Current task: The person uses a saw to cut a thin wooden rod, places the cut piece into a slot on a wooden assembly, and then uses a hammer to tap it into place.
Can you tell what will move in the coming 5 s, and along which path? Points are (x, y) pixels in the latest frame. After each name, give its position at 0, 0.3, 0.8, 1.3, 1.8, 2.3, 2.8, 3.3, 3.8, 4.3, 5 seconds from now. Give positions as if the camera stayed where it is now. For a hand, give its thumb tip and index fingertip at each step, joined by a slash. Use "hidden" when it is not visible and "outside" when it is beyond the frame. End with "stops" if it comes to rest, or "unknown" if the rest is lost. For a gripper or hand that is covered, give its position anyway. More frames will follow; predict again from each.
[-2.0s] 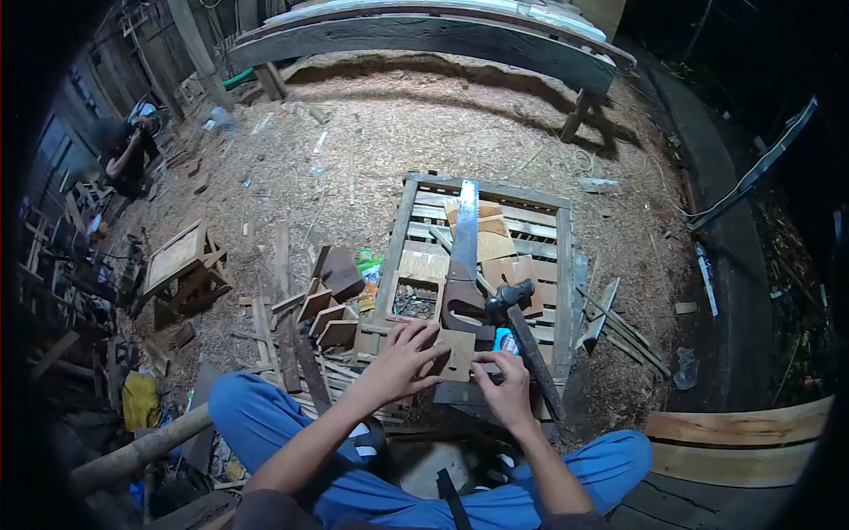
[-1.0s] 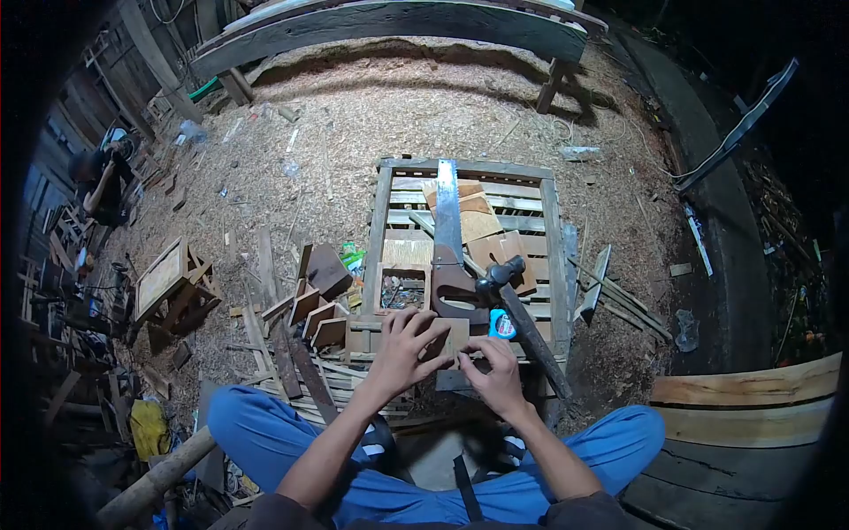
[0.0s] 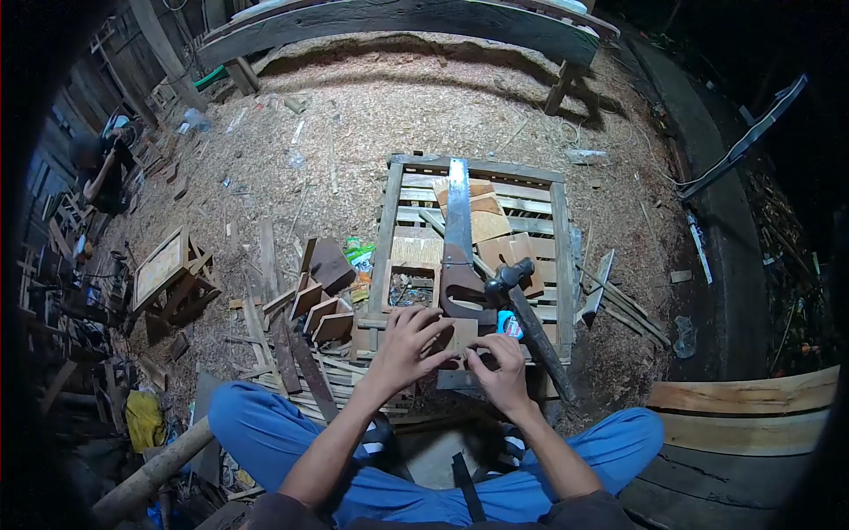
wooden board assembly with small sticks attached: (438, 341) (404, 339) (389, 329) (458, 336) (453, 330) (438, 331) (438, 342) (458, 365) stops
long thin wooden rod: (474, 258) (474, 258) (474, 258) (474, 258) (474, 258) (474, 258) (562, 234) (478, 296) (453, 300) (433, 315) (444, 330)
dark-headed hammer: (529, 318) (529, 318) (529, 318) (526, 315) (552, 305) stops
left hand: (450, 356)/(450, 321) (415, 308)/(413, 289) (415, 298)/(419, 270) (444, 317)/(453, 291) (484, 323)/(498, 302) (489, 332)/(492, 308) (490, 328)/(495, 307) (508, 339)/(530, 323) (464, 327)/(494, 310) (446, 344)/(474, 312) (478, 361)/(504, 342)
right hand: (471, 353)/(475, 347) (437, 321)/(442, 314) (480, 322)/(485, 313) (519, 323)/(527, 293) (549, 311)/(549, 290) (521, 306)/(531, 290) (580, 309)/(581, 315) (537, 354)/(534, 345) (538, 346)/(548, 327) (530, 340)/(536, 333) (518, 358)/(521, 338)

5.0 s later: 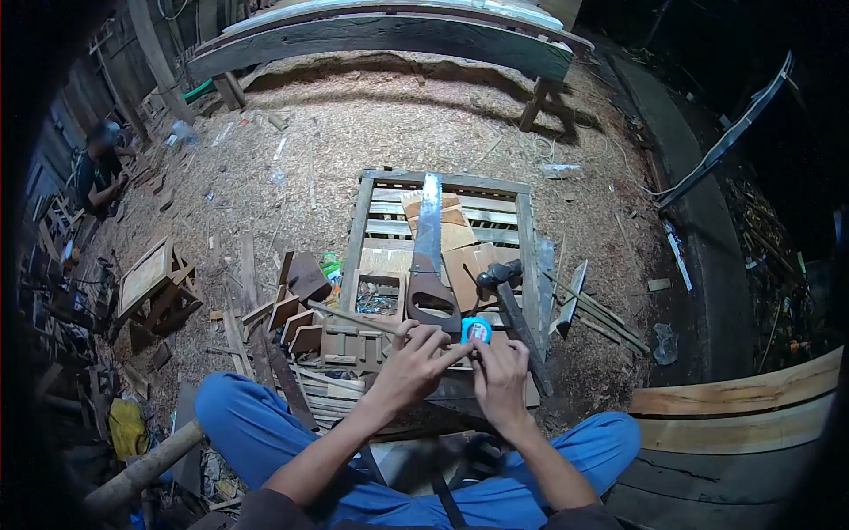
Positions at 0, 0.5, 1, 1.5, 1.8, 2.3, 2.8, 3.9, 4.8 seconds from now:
wooden board assembly with small sticks attached: (371, 351) (371, 351) (371, 351) (371, 351) (371, 351) (397, 346) (392, 340) (400, 336) (400, 338)
long thin wooden rod: (405, 333) (471, 340) (487, 338) (495, 348) (499, 349) (511, 355) (503, 345) stops
left hand: (440, 365)/(465, 345) (441, 342)/(440, 322) (435, 335)/(438, 316) (431, 333)/(427, 321) (422, 324)/(421, 310) (425, 369)/(420, 335) (421, 367)/(421, 350) (420, 367)/(415, 315) (421, 366)/(414, 316)
right hand: (481, 362)/(482, 341) (491, 352)/(492, 337) (500, 347)/(506, 339) (492, 356)/(497, 345) (491, 352)/(496, 340) (481, 358)/(489, 352) (451, 354)/(454, 340) (446, 352)/(451, 346) (445, 353)/(448, 346)

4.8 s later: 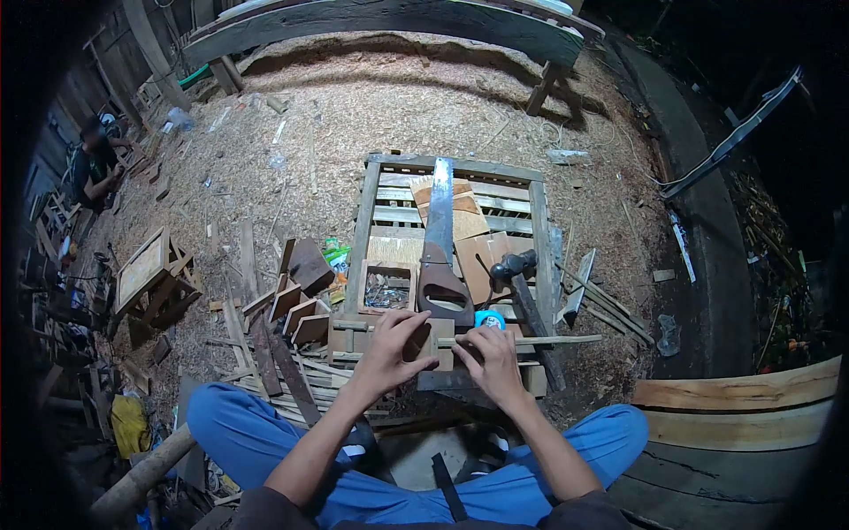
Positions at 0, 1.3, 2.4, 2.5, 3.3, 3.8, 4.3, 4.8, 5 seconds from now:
wooden board assembly with small sticks attached: (419, 342) (422, 345) (425, 342) (424, 342) (424, 337) (416, 339) (422, 345) (446, 353) (443, 353)
long thin wooden rod: (523, 341) (484, 375) (485, 374) (484, 374) (486, 378) (484, 379) (497, 380) (522, 387) (524, 388)
left hand: (434, 362)/(428, 311) (438, 349)/(427, 313) (427, 335)/(425, 314) (428, 336)/(427, 314) (427, 334)/(425, 312) (429, 335)/(426, 315) (429, 334)/(426, 316) (445, 367)/(434, 312) (439, 371)/(433, 316)
right hand: (459, 349)/(462, 341) (460, 356)/(453, 328) (454, 347)/(455, 333) (453, 346)/(456, 338) (449, 344)/(457, 338) (449, 343)/(458, 338) (451, 342)/(460, 336) (476, 349)/(481, 343) (479, 350)/(485, 345)

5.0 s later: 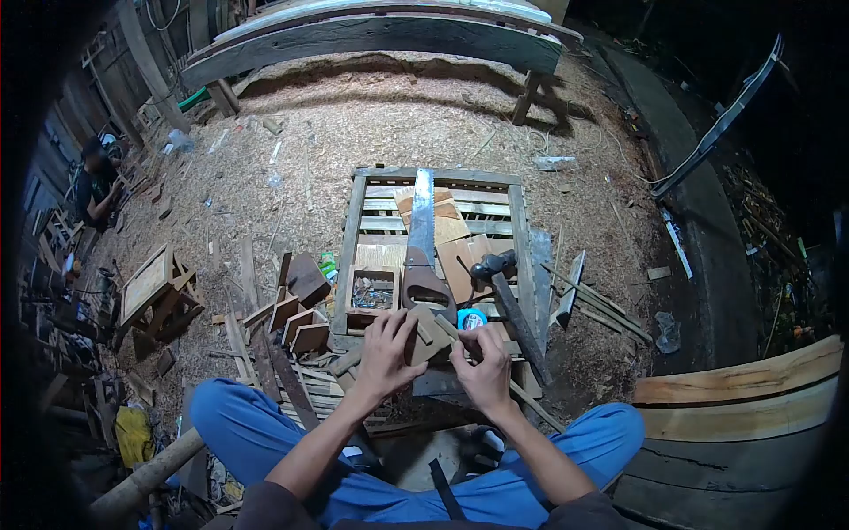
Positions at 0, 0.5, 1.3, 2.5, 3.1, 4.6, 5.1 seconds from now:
wooden board assembly with small sticks attached: (417, 341) (416, 344) (374, 333) stops
long thin wooden rod: (504, 379) (521, 377) (507, 364) (502, 371) (478, 367) (437, 366) (340, 330)
left hand: (423, 367)/(415, 314) (416, 369)/(436, 321) (434, 351)/(432, 316) (446, 342)/(435, 319) (445, 341)/(447, 337) (430, 326)/(439, 319) (380, 314)/(383, 303)
right hand: (458, 343)/(463, 338) (473, 345)/(478, 338) (453, 350)/(457, 337) (448, 344)/(454, 332) (450, 340)/(454, 327) (446, 341)/(448, 323) (433, 324)/(434, 307)

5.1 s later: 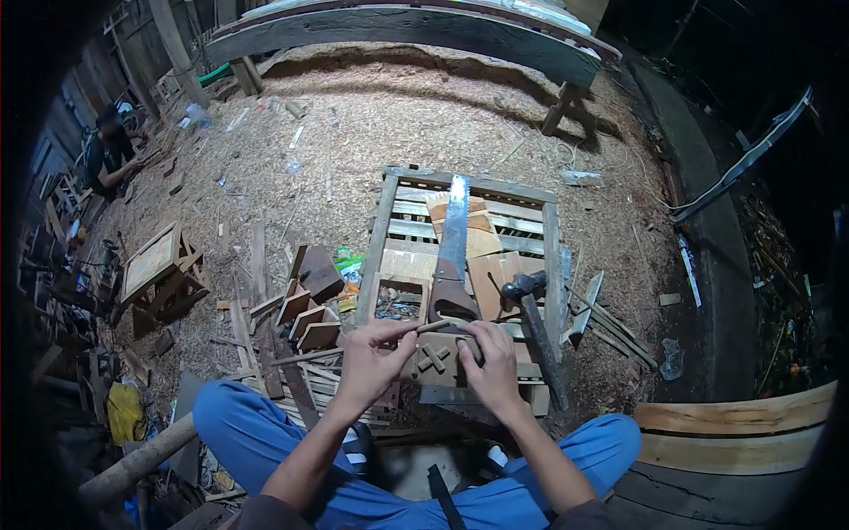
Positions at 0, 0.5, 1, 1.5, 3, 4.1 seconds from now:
wooden board assembly with small sticks attached: (424, 359) (424, 359) (399, 347) (395, 370) (389, 337) (389, 337)
long thin wooden rod: (365, 344) (341, 340) (338, 340) (311, 343) (327, 351) (370, 357)
hand saw with brown handle: (451, 256) (451, 256) (451, 256) (451, 256) (457, 256) (490, 312)
left hand: (411, 333)/(415, 321) (403, 338)/(406, 327) (394, 334)/(396, 325) (366, 327)/(370, 315) (393, 338)/(395, 331) (441, 357)/(439, 350)
right hand: (463, 345)/(465, 328) (435, 323)/(444, 305) (423, 376)/(434, 322) (428, 409)/(430, 352) (436, 321)/(447, 305) (504, 401)/(506, 393)

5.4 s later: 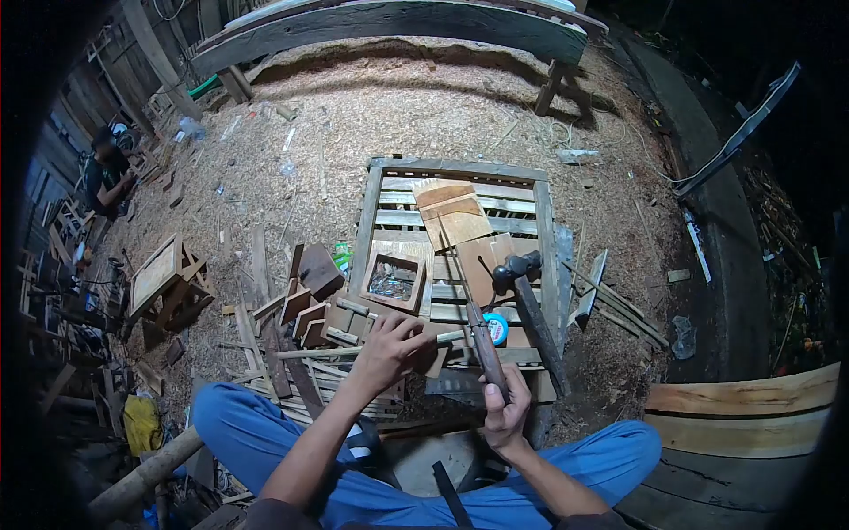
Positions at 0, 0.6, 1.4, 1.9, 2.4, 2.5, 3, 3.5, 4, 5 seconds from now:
hand saw with brown handle: (470, 299) (451, 325) (446, 346) (446, 351) (448, 349) (448, 356) (451, 355) (452, 358) (451, 349) (457, 368)
left hand: (417, 360)/(432, 337) (427, 351)/(442, 327) (426, 350)/(438, 328) (429, 350)/(437, 329) (432, 350)/(438, 329) (431, 349)/(437, 329) (433, 347)/(440, 329) (430, 348)/(437, 331) (433, 345)/(437, 328) (437, 338)/(434, 325)
right hand: (488, 386)/(486, 380) (485, 412)/(475, 404) (449, 417)/(459, 419) (456, 416)/(464, 430) (459, 418)/(466, 432) (461, 423)/(466, 439) (464, 423)/(466, 437) (463, 430)/(468, 438) (465, 416)/(473, 432) (478, 439)/(478, 451)

